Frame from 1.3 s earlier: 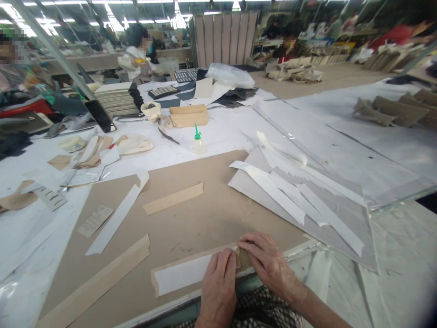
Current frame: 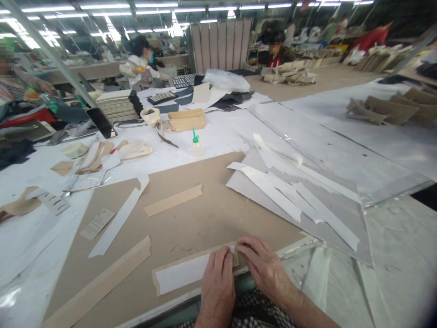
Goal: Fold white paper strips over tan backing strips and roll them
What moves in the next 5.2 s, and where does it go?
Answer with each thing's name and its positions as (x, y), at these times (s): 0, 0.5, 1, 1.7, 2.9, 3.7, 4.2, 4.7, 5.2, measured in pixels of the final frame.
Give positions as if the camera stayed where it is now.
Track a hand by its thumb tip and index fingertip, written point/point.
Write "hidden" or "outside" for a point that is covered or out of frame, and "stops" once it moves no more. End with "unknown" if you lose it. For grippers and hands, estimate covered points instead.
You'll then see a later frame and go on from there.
tan strip with white paper lining: (196, 269) (196, 270) (195, 270) (205, 266) (206, 265) stops
left hand: (230, 264)/(234, 253) (229, 264)/(234, 253) (223, 261)/(230, 259) (174, 276)/(170, 279) (159, 291)/(154, 272) (160, 305)/(170, 288) (158, 309)/(172, 285) (161, 307)/(174, 288) (161, 311)/(175, 293)
right hand: (248, 255)/(233, 248) (249, 253)/(233, 243) (258, 242)/(244, 235) (201, 283)/(195, 282) (191, 297)/(173, 294) (188, 297)/(167, 294) (192, 295)/(168, 291) (193, 297)/(174, 292) (194, 296)/(172, 292)

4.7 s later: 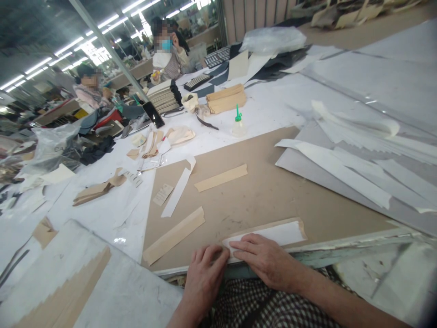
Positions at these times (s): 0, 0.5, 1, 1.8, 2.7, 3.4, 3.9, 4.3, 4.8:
left hand: (221, 264)/(230, 252) (222, 267)/(232, 256) (219, 260)/(227, 247) (218, 248)/(220, 244) (221, 245)/(224, 240) (219, 246)/(221, 242) (222, 251)/(226, 245) stops
right hand: (249, 262)/(232, 255) (250, 263)/(230, 254) (250, 264)/(229, 252) (239, 259)/(226, 247) stops

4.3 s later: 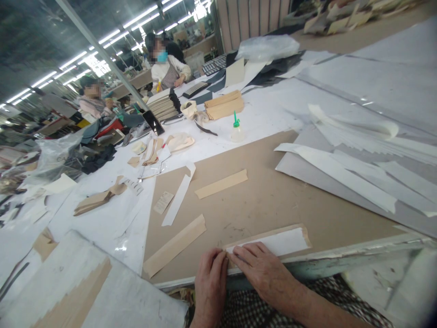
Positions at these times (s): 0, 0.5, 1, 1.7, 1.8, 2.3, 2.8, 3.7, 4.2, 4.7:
tan strip with white paper lining: (265, 245) (264, 246) (264, 245) (269, 254) (269, 253) (265, 253) (265, 253) (264, 254) (268, 256) (278, 254)
left hand: (224, 262)/(227, 254) (224, 262)/(228, 256) (225, 266)/(231, 254) (231, 267)/(225, 240) (231, 265)/(228, 247) (220, 255)/(222, 256) (220, 254)/(225, 257) (237, 264)/(239, 251) (240, 264)/(247, 248) (255, 260)/(264, 251)
right hand: (241, 270)/(227, 256) (242, 270)/(228, 256) (242, 271)/(229, 256) (236, 261)/(234, 252) (238, 259)/(234, 252) (238, 254)/(233, 250) (235, 250)/(233, 254) (260, 250)/(254, 248) (276, 250)/(268, 246) (291, 248)/(283, 244)

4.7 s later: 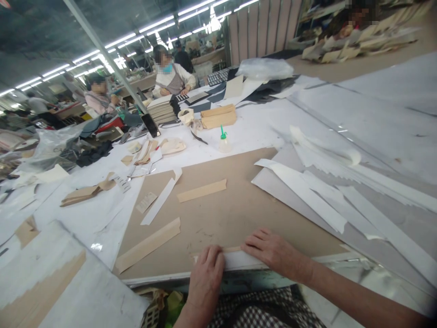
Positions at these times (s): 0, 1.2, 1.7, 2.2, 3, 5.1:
tan strip with white paper lining: (237, 259) (234, 263) (232, 264) (232, 265) (231, 264) (238, 274)
left hand: (217, 263)/(226, 255) (253, 253)/(259, 249) (260, 251)/(269, 247) (257, 261)/(265, 249) (255, 261)/(261, 254) (219, 273)/(214, 245)
right hand: (248, 254)/(242, 250) (274, 258)/(266, 252) (282, 265)/(268, 253) (275, 268)/(266, 247) (272, 268)/(267, 245) (239, 258)/(236, 264)

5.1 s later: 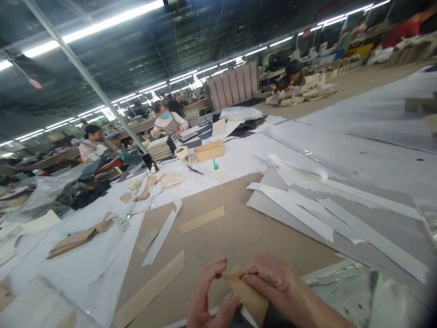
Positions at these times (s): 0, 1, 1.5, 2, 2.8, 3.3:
tan strip with white paper lining: (247, 293) (232, 272) (233, 257) (224, 241) (205, 217) (205, 217)
plain tan backing strip: (150, 289) (150, 289) (150, 289) (150, 289) (150, 289) (141, 291)
right hand: (245, 273)/(244, 283) (262, 251)/(262, 251) (267, 234)/(261, 244) (250, 218)/(246, 228) (230, 207)/(232, 203) (239, 242)/(239, 238)

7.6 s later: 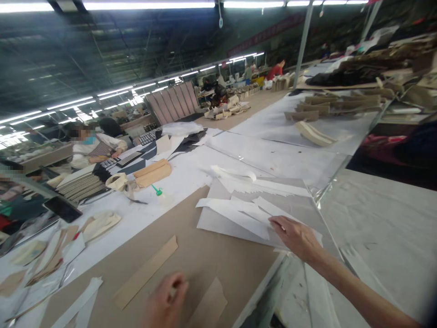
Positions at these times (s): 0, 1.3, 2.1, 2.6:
white paper strip: (254, 211) (284, 213) (189, 320) outside
right hand: (274, 224)/(268, 223) (311, 234)/(298, 227) (237, 313)/(220, 267) outside

